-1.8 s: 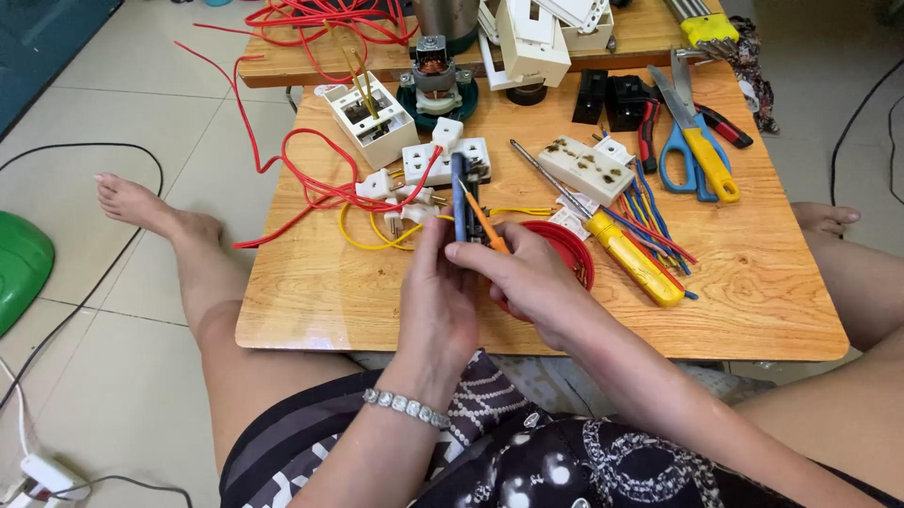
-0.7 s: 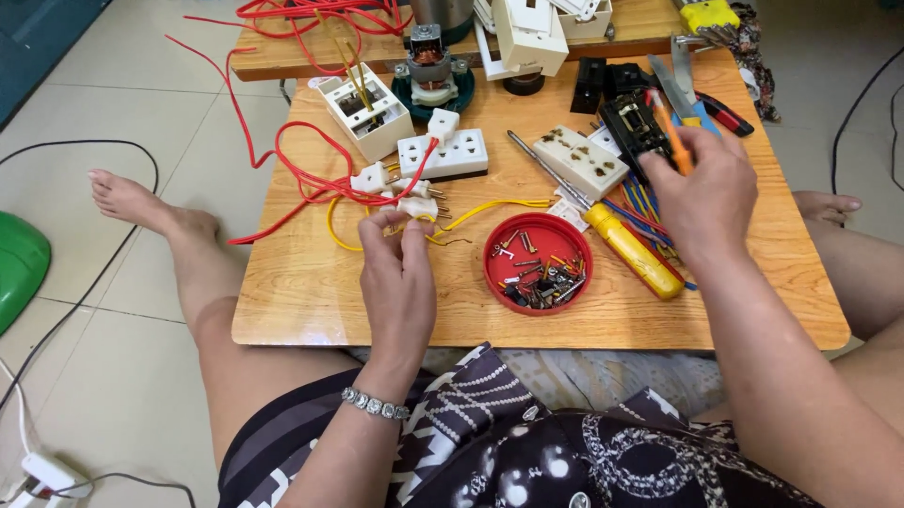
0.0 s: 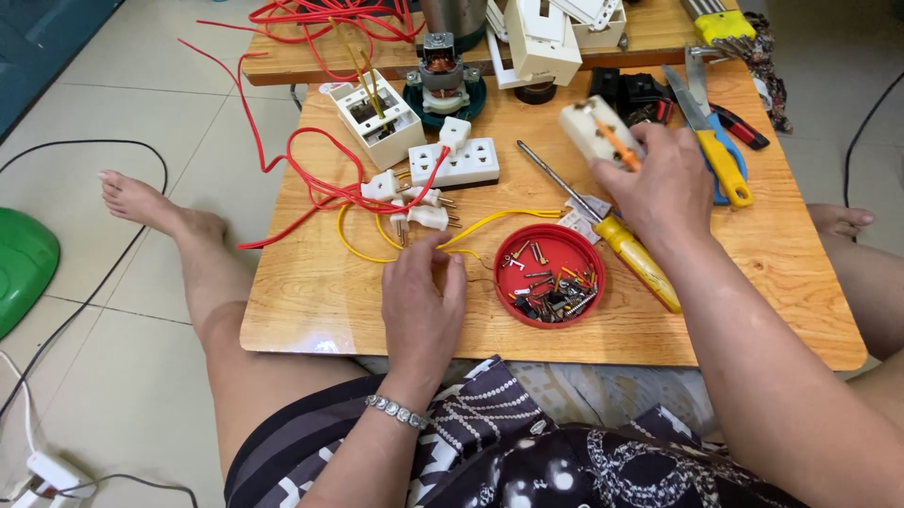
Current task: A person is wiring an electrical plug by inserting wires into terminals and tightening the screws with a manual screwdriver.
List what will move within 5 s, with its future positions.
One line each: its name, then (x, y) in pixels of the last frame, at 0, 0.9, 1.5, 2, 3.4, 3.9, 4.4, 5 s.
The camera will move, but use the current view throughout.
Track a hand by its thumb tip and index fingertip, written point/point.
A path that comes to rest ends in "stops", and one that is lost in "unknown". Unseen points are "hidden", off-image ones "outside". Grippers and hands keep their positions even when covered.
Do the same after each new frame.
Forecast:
small orange screwdriver: (619, 145) (618, 215) (657, 219) (758, 190) (607, 204) (604, 210) (585, 210) (581, 224)
cream socket block with scorched holes: (596, 134) (567, 143) stops
large yellow-handled screwdriver: (619, 241) (602, 227) (624, 226) (726, 198) (721, 218) stops
white two-pin plug: (453, 134) (453, 134) (453, 134) (453, 134) (453, 134) (468, 160) (521, 242) (527, 234)
left hand: (458, 263)/(453, 238) (431, 254)/(434, 232) (433, 248)/(435, 215) (447, 261)/(444, 230) (432, 230)/(435, 201) (431, 202)/(431, 187) (464, 267)/(470, 253) (465, 271)/(469, 259)
right hand: (596, 169)/(635, 137) (612, 242)/(625, 221) (632, 248)/(648, 238) (725, 213)/(750, 212) (598, 224)/(599, 205) (588, 233)/(589, 220) (546, 227)/(550, 224) (544, 236)/(540, 226)

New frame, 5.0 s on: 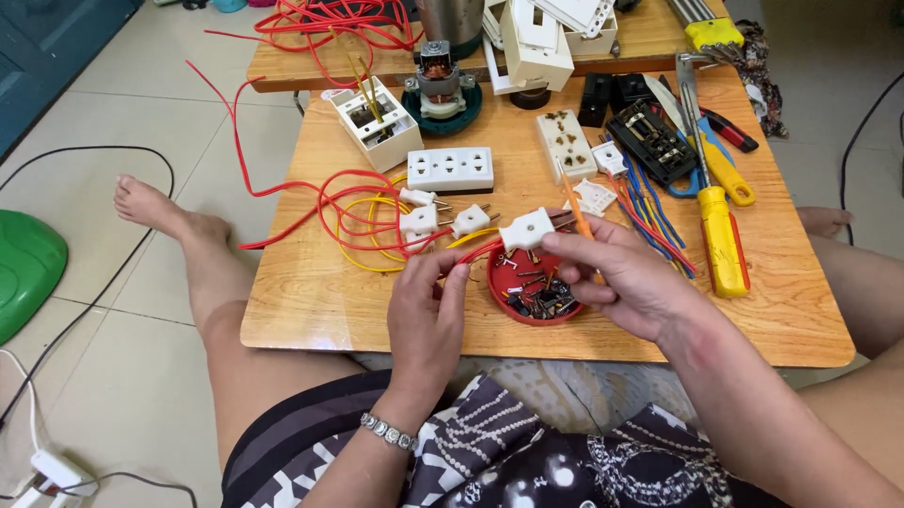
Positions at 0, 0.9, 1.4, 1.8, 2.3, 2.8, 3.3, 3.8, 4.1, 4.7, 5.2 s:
small orange screwdriver: (579, 220) (567, 255) (529, 259) (525, 260) (527, 262) (528, 261) (528, 263) (530, 263) (532, 262) (543, 271) (535, 263)
white two-pin plug: (527, 231) (492, 225) (492, 228) (493, 228) (495, 229) (497, 232) (499, 235) stops
left hand: (467, 267)/(471, 255) (492, 240)/(488, 229) (491, 242)/(488, 232) (494, 245)/(487, 232) (495, 244)/(487, 226) (493, 247)/(488, 232) stops
right hand: (544, 232)/(540, 223) (576, 281)/(567, 245) (550, 283)/(542, 265) (544, 279)/(533, 263) (541, 268)/(527, 266) (547, 283)/(532, 265) (552, 280)/(532, 265) (550, 285)/(537, 275) (555, 278)/(538, 274) (548, 302)/(542, 269) (557, 279)/(541, 275)

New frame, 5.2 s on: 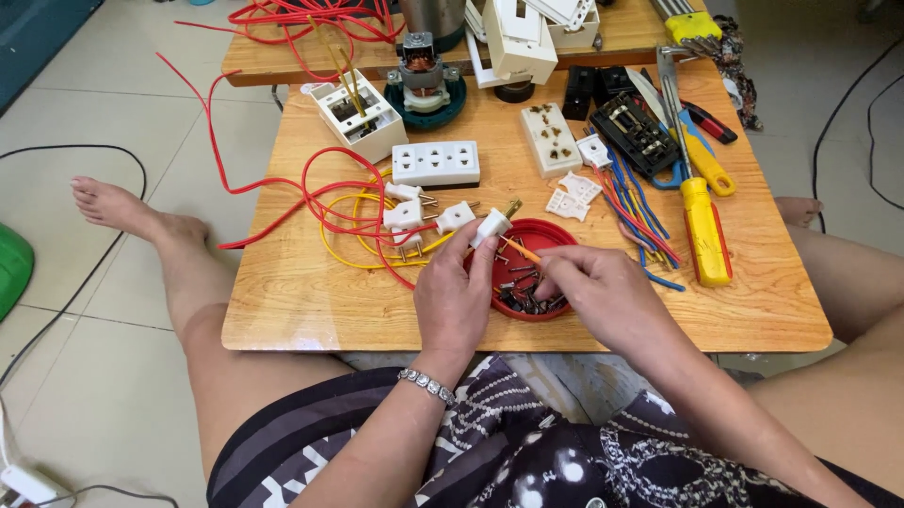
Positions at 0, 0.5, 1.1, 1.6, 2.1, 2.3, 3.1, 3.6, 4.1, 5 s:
small orange screwdriver: (525, 253) (534, 258) (526, 253) (529, 255) (532, 258) (525, 257) (555, 256) (564, 240) (565, 238) (547, 214)
white two-pin plug: (493, 227) (491, 227) (492, 226) (488, 225) (490, 228) (490, 230) (504, 234) (501, 229) (513, 235) (499, 219)
left hand: (489, 241)/(484, 225) (490, 241)/(483, 224) (490, 242)/(483, 224) (489, 240)/(482, 218) (491, 242)/(482, 221) (493, 243)/(483, 217) (505, 253)/(502, 217) (486, 239)/(490, 224) (497, 233)/(510, 231) (488, 231)/(490, 207)
right hand: (548, 268)/(531, 265) (546, 283)/(537, 256) (545, 271)/(529, 271) (541, 282)/(532, 257) (537, 284)/(530, 255) (541, 275)/(529, 258) (574, 283)/(563, 259) (589, 268)/(577, 246) (593, 265)/(580, 244) (505, 237)/(512, 231)

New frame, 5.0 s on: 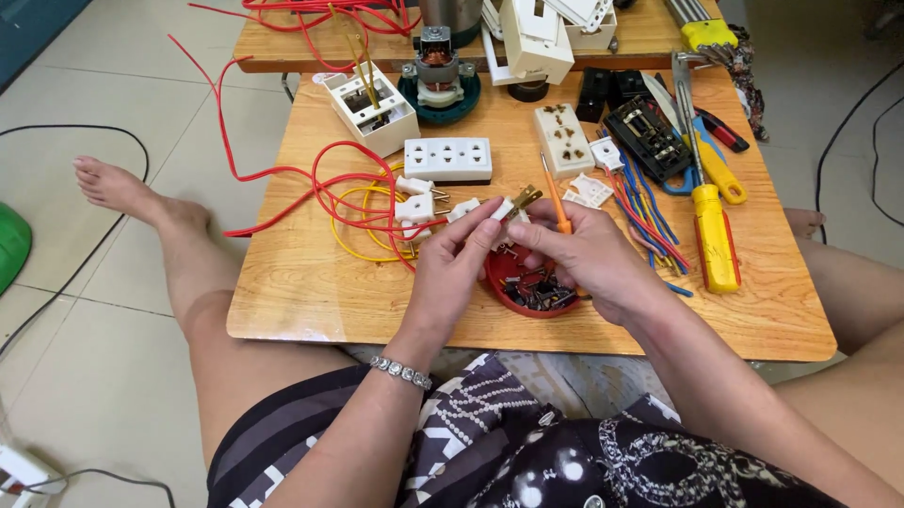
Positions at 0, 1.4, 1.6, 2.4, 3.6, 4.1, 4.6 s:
small orange screwdriver: (558, 209) (624, 167) (584, 180) (552, 180) (547, 212) (546, 218) (561, 211)
white two-pin plug: (510, 212) (495, 214) (502, 211) (493, 211) (544, 191) stops
brass plug pin: hidden (515, 196) (528, 204) (503, 205) (486, 187) (496, 192) (521, 207)
left hand: (499, 224)/(501, 199) (479, 213)/(502, 215) (489, 219)/(502, 212) (478, 215)/(497, 224) (484, 216)/(481, 192) (489, 217)/(492, 192) (504, 221)/(518, 211)
right hand: (515, 230)/(522, 225) (588, 191)/(621, 167) (552, 196)/(553, 186) (518, 187)/(521, 161) (553, 241)/(549, 211) (556, 243)/(548, 227) (556, 230)/(552, 233)

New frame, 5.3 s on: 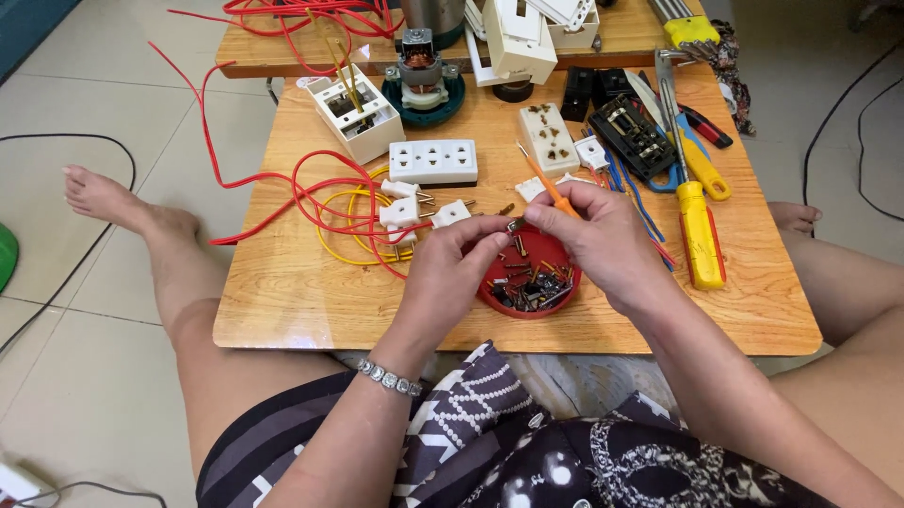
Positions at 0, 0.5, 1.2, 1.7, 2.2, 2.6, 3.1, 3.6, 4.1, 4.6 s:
small orange screwdriver: (555, 195) (539, 228) (504, 246) (508, 257) (504, 258) (501, 256) (496, 247) (502, 251) (504, 252) (515, 262)
brass plug pin: (517, 223) (483, 209) (485, 211) (483, 213) (486, 218) (487, 221) (488, 219) (492, 222) (492, 222) (495, 229)
left hand: (505, 241)/(514, 228) (471, 235)/(475, 221) (471, 234)/(476, 212) (472, 236)/(479, 214) (473, 242)/(480, 220) (474, 244)/(483, 221) (473, 243)/(482, 221) (475, 241)/(484, 221) (475, 243)/(487, 222) (480, 249)/(492, 229)
right hand: (528, 212)/(532, 208) (547, 253)/(540, 228) (525, 271)/(513, 254) (523, 265)/(512, 254) (516, 266)/(504, 258) (518, 277)/(504, 263) (522, 280)/(508, 248) (524, 274)/(509, 254) (534, 280)/(507, 257) (534, 291)/(516, 267)

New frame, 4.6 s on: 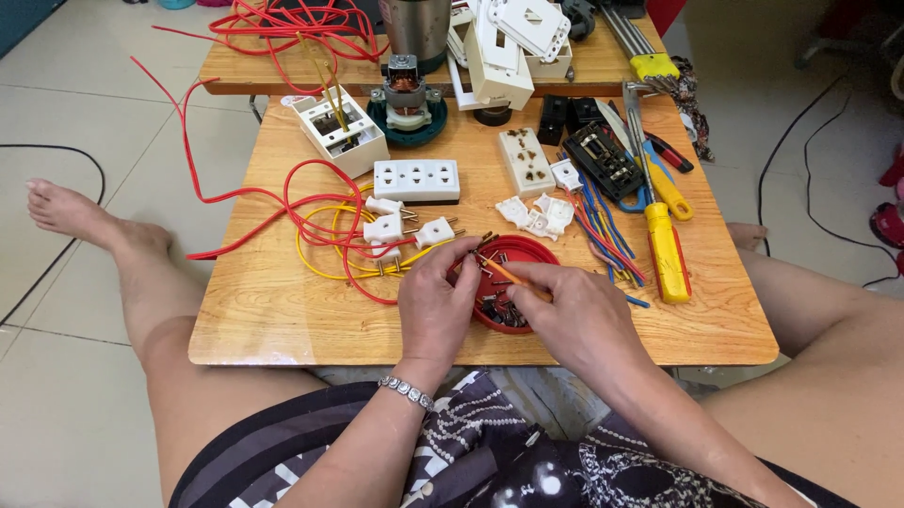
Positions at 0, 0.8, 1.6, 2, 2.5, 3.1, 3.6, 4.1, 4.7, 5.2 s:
small orange screwdriver: (506, 272) (504, 272) (526, 280) (522, 275) (538, 228) (533, 223) (542, 220) (566, 207) (550, 219) (546, 226)
brass plug pin: (486, 241) (488, 242) (490, 241) (495, 239) (504, 236) (495, 239) (500, 240) (525, 228) hidden hidden
right hand: (524, 301)/(506, 278) (521, 298)/(508, 284) (525, 301)/(505, 266) (530, 301)/(512, 264) (516, 247)/(515, 231) (505, 245)/(502, 239) (514, 240)/(511, 239) (543, 224)/(541, 226) (539, 242)/(543, 243) (535, 251)/(530, 244)

